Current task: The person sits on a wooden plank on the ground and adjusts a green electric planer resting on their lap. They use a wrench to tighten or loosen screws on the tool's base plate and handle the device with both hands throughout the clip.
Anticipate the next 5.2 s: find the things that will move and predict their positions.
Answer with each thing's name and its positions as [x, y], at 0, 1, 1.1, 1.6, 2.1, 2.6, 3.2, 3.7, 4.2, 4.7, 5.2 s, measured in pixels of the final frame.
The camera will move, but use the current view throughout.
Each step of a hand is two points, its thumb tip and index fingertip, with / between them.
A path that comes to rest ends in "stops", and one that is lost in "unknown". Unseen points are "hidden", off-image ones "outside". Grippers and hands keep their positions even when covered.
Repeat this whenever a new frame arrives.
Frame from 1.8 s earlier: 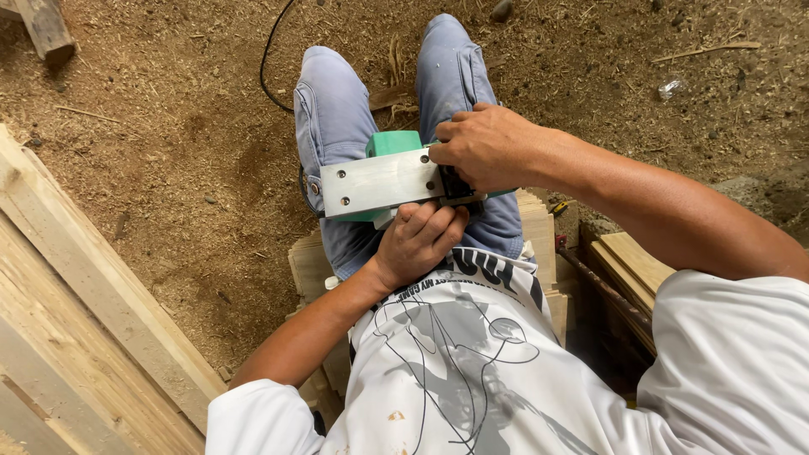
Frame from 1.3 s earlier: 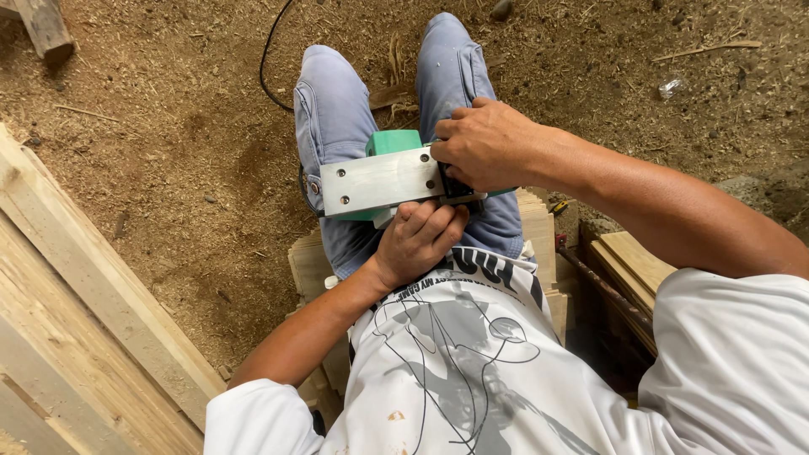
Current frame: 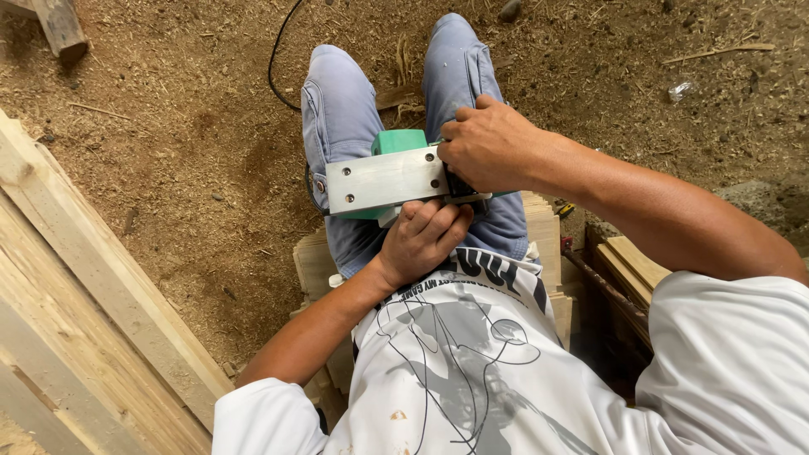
right hand: [456, 172]/[453, 155] [466, 172]/[450, 155] [469, 175]/[447, 155] [473, 170]/[452, 156] [465, 171]/[445, 158] [469, 172]/[454, 161] [467, 172]/[451, 160] stops

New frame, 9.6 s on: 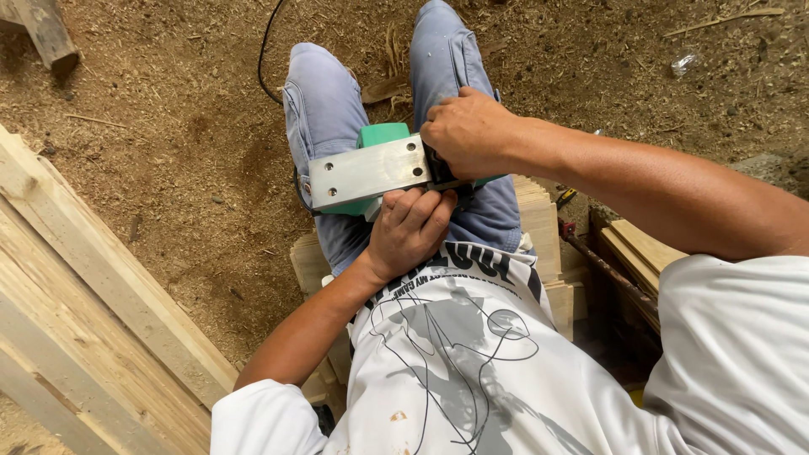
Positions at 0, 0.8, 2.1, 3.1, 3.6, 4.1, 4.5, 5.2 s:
metal T-handle socket wrench: hidden hidden hidden [452, 135] [452, 137] [460, 138] [441, 113] [456, 133]
right hand: [456, 158]/[442, 141] [447, 89]/[451, 84] outside [445, 143]/[439, 140] [451, 150]/[433, 148] [440, 133]/[468, 137] [453, 114]/[454, 94] [472, 151]/[430, 148]

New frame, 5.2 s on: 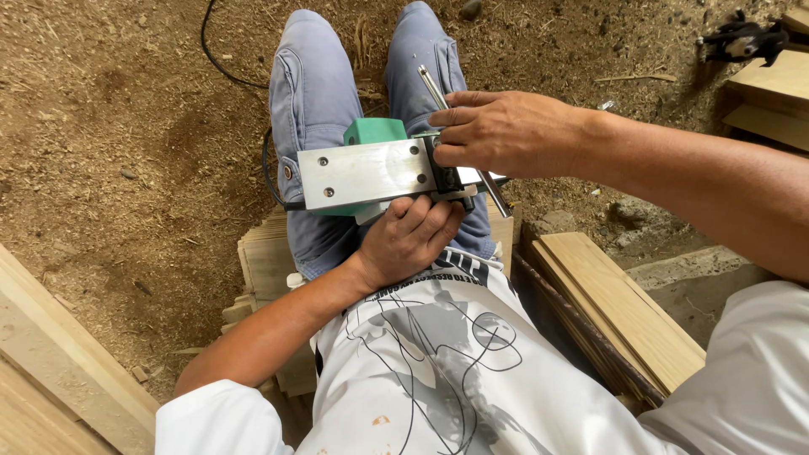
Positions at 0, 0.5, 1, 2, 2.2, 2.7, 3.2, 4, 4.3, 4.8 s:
metal T-handle socket wrench: [463, 143] [463, 154] [459, 142] [461, 128] [462, 128] [462, 131] [444, 125] [469, 131] stops
right hand: [475, 162]/[434, 154] [459, 162]/[456, 150] [440, 151]/[465, 152] [473, 146]/[444, 139] [472, 142]/[441, 135] [457, 140]/[441, 131] [435, 138]/[458, 128] [464, 145]/[454, 131] [458, 142]/[448, 133] [468, 150]/[452, 146]

